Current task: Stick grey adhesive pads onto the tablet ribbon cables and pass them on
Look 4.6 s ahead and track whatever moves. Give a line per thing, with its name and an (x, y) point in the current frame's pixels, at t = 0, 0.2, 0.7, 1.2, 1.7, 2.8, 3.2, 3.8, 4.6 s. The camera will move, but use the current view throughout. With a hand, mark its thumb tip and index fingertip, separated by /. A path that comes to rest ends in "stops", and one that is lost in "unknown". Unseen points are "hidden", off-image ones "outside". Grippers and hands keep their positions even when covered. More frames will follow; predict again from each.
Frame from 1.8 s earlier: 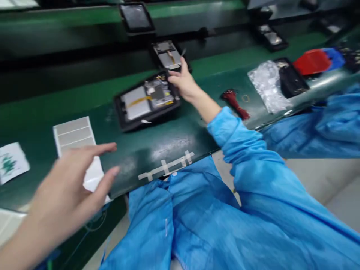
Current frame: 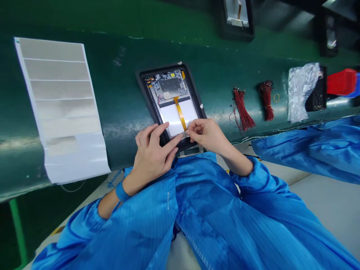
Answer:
left hand: (173, 148)/(180, 137) (173, 148)/(182, 136) (173, 148)/(181, 136) (172, 149)/(182, 136) (174, 149)/(182, 138) (175, 146)/(181, 136) (183, 135)/(181, 135) (182, 132)/(180, 129) (203, 129)/(202, 130)
right hand: (186, 133)/(190, 136) (186, 133)/(190, 137) (188, 134)/(192, 137) (187, 134)/(192, 136) (187, 134)/(191, 137) (201, 132)/(191, 131) (215, 131)/(204, 129) (236, 104)/(232, 105) (214, 124)/(211, 128)

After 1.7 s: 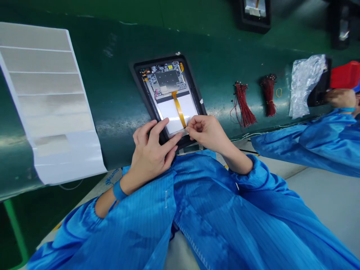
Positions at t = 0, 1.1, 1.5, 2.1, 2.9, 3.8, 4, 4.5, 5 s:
thin red wire: hidden hidden hidden hidden (208, 122) (193, 128) (192, 128) hidden hidden
left hand: (173, 147)/(181, 135) (174, 144)/(180, 133) (182, 132)/(179, 132) (181, 130)/(179, 126) (203, 126)/(202, 127) (178, 127)/(176, 124) (174, 134)/(176, 130) (183, 142)/(191, 137) (189, 141)/(195, 134)
right hand: (187, 131)/(190, 134) (201, 129)/(190, 128) (215, 128)/(204, 126) (237, 100)/(233, 100) (215, 121)/(211, 125) (201, 129)/(200, 132) stops

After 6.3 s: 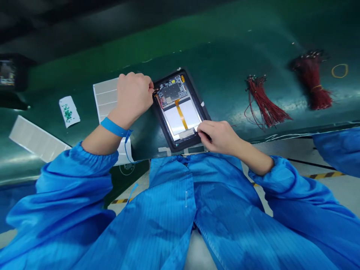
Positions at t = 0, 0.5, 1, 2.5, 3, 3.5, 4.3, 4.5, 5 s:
open tablet in black tray: (10, 73) (10, 73) (10, 73) hidden (111, 36) (187, 108) (178, 109) stops
white backing sheet of grey pads with curled end: (110, 113) (110, 113) (110, 113) (110, 113) (110, 113) (110, 113) (100, 140) (100, 135) (114, 134)
right hand: (201, 133)/(200, 136) (201, 134)/(200, 137) (202, 135)/(200, 136) (153, 46)/(158, 41) (124, 39)/(132, 64) (194, 70)/(195, 65) (134, 143)/(127, 130) (120, 145)/(123, 140) (117, 139)/(116, 136)

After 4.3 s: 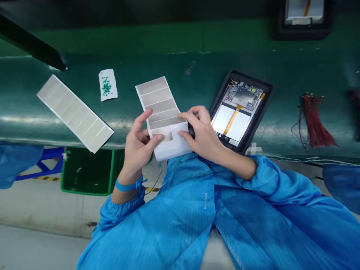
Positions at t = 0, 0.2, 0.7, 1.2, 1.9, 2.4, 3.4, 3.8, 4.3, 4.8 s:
white backing sheet of grey pads with curled end: (164, 119) (168, 112) (179, 116) (178, 116) (161, 102) (161, 99) stops
grey adhesive pad: hidden hidden (168, 124) (172, 122) (188, 130) (228, 121) (230, 142) (230, 140) (228, 141) (231, 141)
grey adhesive pad: hidden hidden hidden hidden hidden hidden (213, 116) (226, 130) (230, 132) (230, 134)
left hand: (165, 136)/(150, 111) (167, 134)/(158, 119) (161, 119)/(158, 125) (166, 117)/(161, 124) (151, 109)/(147, 112) (226, 124)/(214, 126) (217, 139)/(210, 123) (223, 145)/(229, 136) (221, 147)/(230, 139) (216, 151)/(233, 140)
right hand: (181, 131)/(177, 115) (173, 129)/(171, 125) (177, 121)/(169, 118) (177, 125)/(172, 120) (205, 119)/(200, 124) (250, 111)/(241, 118) (237, 139)/(239, 143) (236, 140)/(238, 144) (235, 141)/(236, 143) (244, 144)/(253, 145)

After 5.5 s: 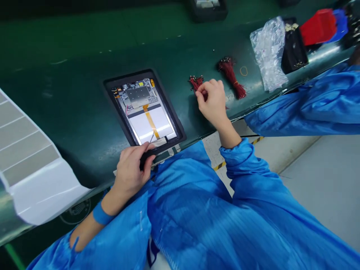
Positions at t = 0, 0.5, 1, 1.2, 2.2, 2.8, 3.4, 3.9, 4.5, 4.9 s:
grey adhesive pad: (151, 138) (136, 136) (121, 104) (127, 100) (140, 128) (167, 130) (142, 121) (152, 134) (161, 114) (176, 114)
thin red wire: hidden hidden hidden (155, 133) (168, 138) stops
left hand: (151, 156)/(150, 141) (148, 158)/(137, 142) (147, 133)/(126, 121) (157, 135)/(134, 117) (155, 155)/(145, 139) (163, 153)/(165, 136) (158, 151)/(150, 131) (148, 150)/(145, 143) (159, 144)/(156, 123) (162, 142)/(171, 122)
right hand: (198, 91)/(197, 94) (192, 79)/(193, 81) (161, 111)/(163, 101) (152, 136)/(149, 136) (172, 140)/(175, 142) (172, 138)/(174, 140) (175, 129)/(169, 124) (157, 129)/(159, 124) (173, 134)/(171, 136) (171, 135)/(170, 137)

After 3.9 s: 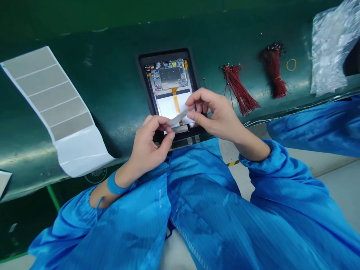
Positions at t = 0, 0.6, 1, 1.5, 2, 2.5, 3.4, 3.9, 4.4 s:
grey adhesive pad: (178, 118) (190, 98) (204, 102) (205, 102) (211, 91) (158, 107) outside (162, 8) hidden
left hand: (171, 133)/(170, 126) (181, 130)/(183, 107) (184, 129)/(197, 110) (184, 128)/(199, 106) (190, 124)/(200, 96) (167, 138)/(173, 116) (152, 68)/(135, 4) (159, 76)/(152, 12) unknown
right hand: (186, 113)/(187, 108) (195, 123)/(193, 124) (194, 123)/(192, 125) (196, 122)/(197, 125) (197, 123)/(199, 126) (198, 123)/(200, 127) (200, 126)/(200, 129) (200, 126)/(200, 129) (186, 140)/(185, 139)

